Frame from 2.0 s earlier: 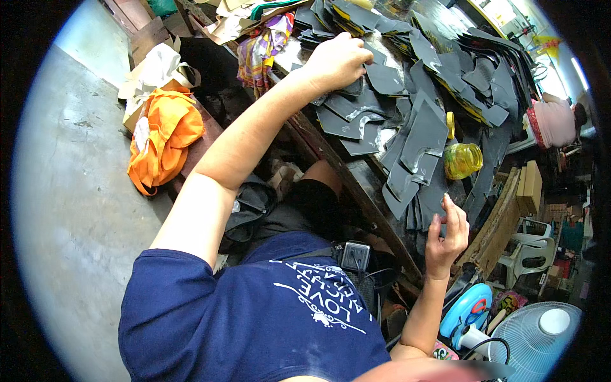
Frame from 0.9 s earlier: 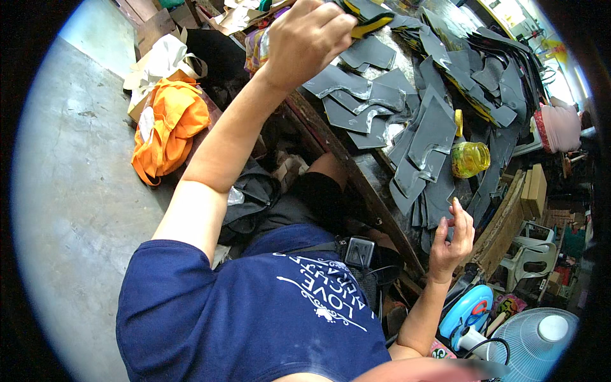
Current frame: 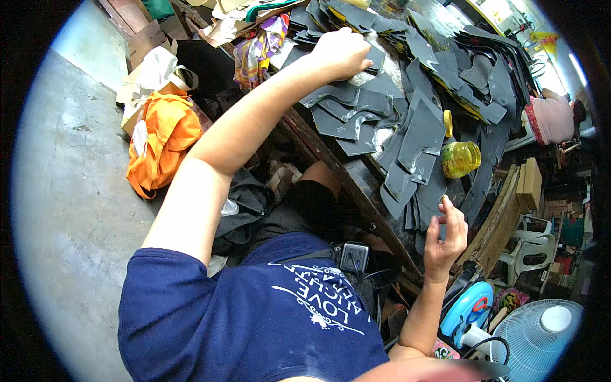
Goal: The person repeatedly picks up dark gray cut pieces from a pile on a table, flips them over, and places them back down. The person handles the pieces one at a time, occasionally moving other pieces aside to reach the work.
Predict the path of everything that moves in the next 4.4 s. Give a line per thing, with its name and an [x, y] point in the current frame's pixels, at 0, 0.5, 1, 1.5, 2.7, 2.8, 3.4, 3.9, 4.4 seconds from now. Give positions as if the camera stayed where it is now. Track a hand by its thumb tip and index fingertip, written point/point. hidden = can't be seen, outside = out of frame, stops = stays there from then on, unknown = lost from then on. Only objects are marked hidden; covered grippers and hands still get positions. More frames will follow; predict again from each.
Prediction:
dark gray piece with curved notch: [375, 57] [413, 69] [474, 98] [452, 180] [432, 143] [434, 146] [414, 151] [413, 159] [409, 148]
dark gray piece with curved notch: hidden hidden hidden hidden [382, 103] [388, 106] [375, 133] [379, 140] [372, 129]
left hand: [368, 65]/[358, 53] [385, 55]/[382, 49] [439, 119]/[440, 110] [430, 180]/[428, 147] [396, 143]/[400, 136] [399, 143]/[401, 138] [405, 179]/[405, 165] [405, 180]/[405, 177] [401, 170]/[400, 166]
right hand: [434, 219]/[445, 198] [436, 224]/[449, 203] [457, 232]/[498, 207] [467, 187]/[505, 165] [488, 169]/[482, 168] [489, 175]/[480, 173] [445, 173]/[454, 144] [432, 182]/[433, 155] [433, 199]/[426, 185]

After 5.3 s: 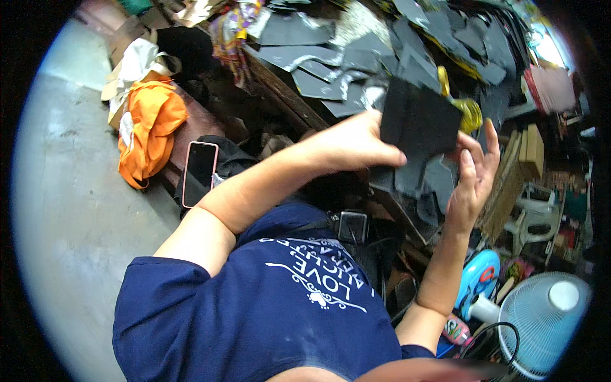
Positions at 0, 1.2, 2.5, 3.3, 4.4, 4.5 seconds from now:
dark gray piece with curved notch: [430, 119] [448, 136] [397, 93] stops
dark gray piece with curved notch: [394, 115] [324, 62] [340, 74] [398, 98] [390, 92] [390, 90]
left hand: [406, 164]/[414, 144] [336, 74]/[340, 86] [345, 96]/[350, 98] [404, 130]/[409, 116] [398, 124]/[404, 120] [400, 121]/[410, 118]
right hand: [463, 153]/[486, 124] [473, 129]/[497, 101] [466, 100]/[469, 107] [499, 154]/[440, 106] [475, 201]/[425, 150] [474, 204]/[425, 152]

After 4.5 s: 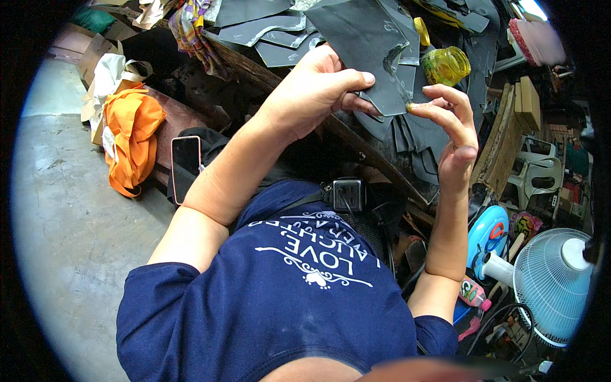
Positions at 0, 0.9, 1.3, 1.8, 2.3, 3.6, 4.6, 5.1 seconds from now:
dark gray piece with curved notch: [361, 45] [349, 40] [312, 15] hidden hidden [357, 23] stops
left hand: [376, 75]/[388, 70] [361, 75]/[353, 67] [298, 45]/[301, 11] [396, 33]/outside [432, 38]/[431, 28] [456, 76]/[462, 60] [360, 86]/[368, 64] [309, 62]/[311, 43]
right hand: [473, 157]/[412, 105] [430, 157]/[397, 99] [503, 112]/[458, 97] [461, 98]/[490, 84] [451, 80]/[490, 59] [456, 80]/[490, 61] [455, 68]/[462, 53] [452, 71]/[491, 50]

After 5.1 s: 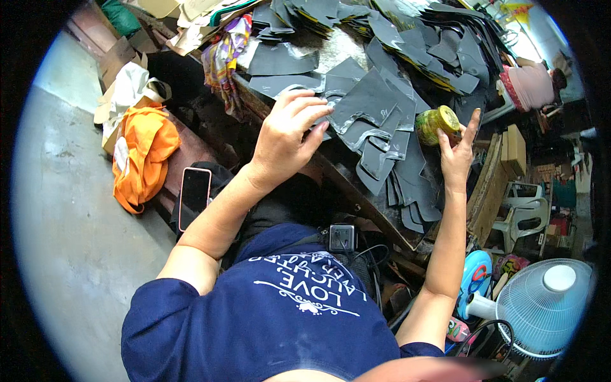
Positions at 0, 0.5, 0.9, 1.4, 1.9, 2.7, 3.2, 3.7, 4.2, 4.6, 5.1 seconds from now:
yellow glue jar: [434, 127] [431, 103] stops
dark gray piece with yellow backing: [387, 32] [394, 38] [392, 41] [394, 22] [444, 131] [419, 168] [431, 151] [382, 99] [391, 114] [416, 160] [422, 175]
left hand: [325, 124]/[330, 108] [385, 55]/[373, 26] [358, 19]/[360, 7] [345, 12]/[342, 7] [404, 129]/[403, 110] [378, 119]/[373, 103] [374, 133]/[369, 116] [319, 98]/[312, 81] [348, 112]/[342, 95] [365, 155]/[374, 146] [370, 173]/[381, 170]
right hand: [441, 132]/[477, 111] [443, 151]/[472, 139] [442, 151]/[470, 139] [443, 153]/[468, 137] [447, 152]/[485, 138] [431, 188]/[468, 147] [496, 199]/[471, 153] [431, 133]/[468, 119] [464, 135]/[478, 120] [454, 156]/[464, 130] [450, 159]/[460, 131]

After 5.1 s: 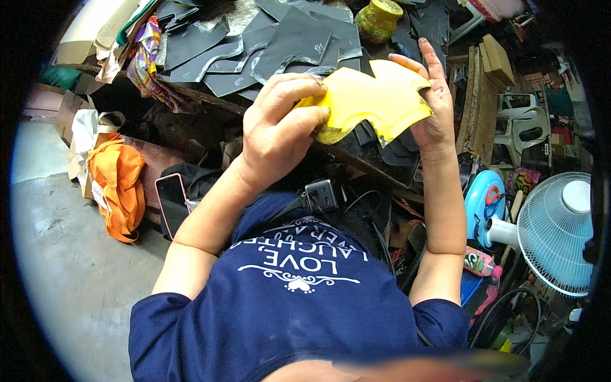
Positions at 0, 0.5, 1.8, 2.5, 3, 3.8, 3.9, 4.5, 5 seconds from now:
dark gray piece with yellow backing: [368, 100] [475, 99] [366, 41] stops
left hand: [317, 119]/[324, 111] [317, 139]/[320, 123] [275, 28]/[273, 16] [283, 66]/[281, 51] [272, 53]/[269, 42] outside outside outside outside
right hand: [417, 75]/[422, 41] [494, 87]/[507, 79] [422, 52]/[453, 24] [374, 92]/[386, 39] [379, 87]/[384, 38] [380, 82]/[380, 36] [380, 79]/[377, 34] [379, 79]/[375, 36] [375, 84]/[374, 37]

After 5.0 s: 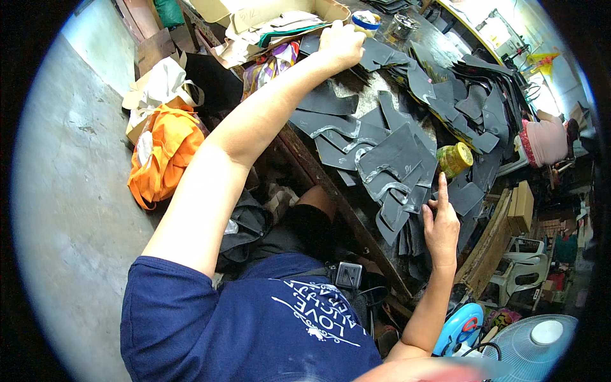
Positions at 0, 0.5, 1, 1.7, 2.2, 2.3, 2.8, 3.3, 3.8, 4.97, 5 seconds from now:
dark gray piece with yellow backing: [370, 52] [383, 54] [453, 130] [470, 212] [469, 217] [469, 219] [469, 221] [467, 221] [458, 219] [463, 233] [463, 233]
dark gray piece with curved notch: [391, 155] [391, 155] [391, 155] [391, 155] [391, 155] [391, 155] [402, 147] [401, 148] [398, 172] [377, 121] [380, 121]
left hand: [367, 53]/[359, 40] [366, 54]/[360, 50] [423, 142]/[429, 136] [328, 127]/[333, 117] [376, 152]/[378, 132] [382, 158]/[390, 135] [382, 146]/[387, 130] [379, 150]/[383, 135] [379, 151]/[392, 148] [352, 127]/[365, 109] [355, 130]/[369, 113]
right hand: [425, 209]/[444, 174] [426, 210]/[448, 176] [471, 213]/[447, 179] [469, 215]/[457, 205] [464, 220]/[461, 214] [462, 221]/[460, 215] [471, 226]/[463, 216] [468, 226]/[460, 214] [462, 224]/[454, 211] [464, 235]/[458, 227] [464, 236]/[459, 227]

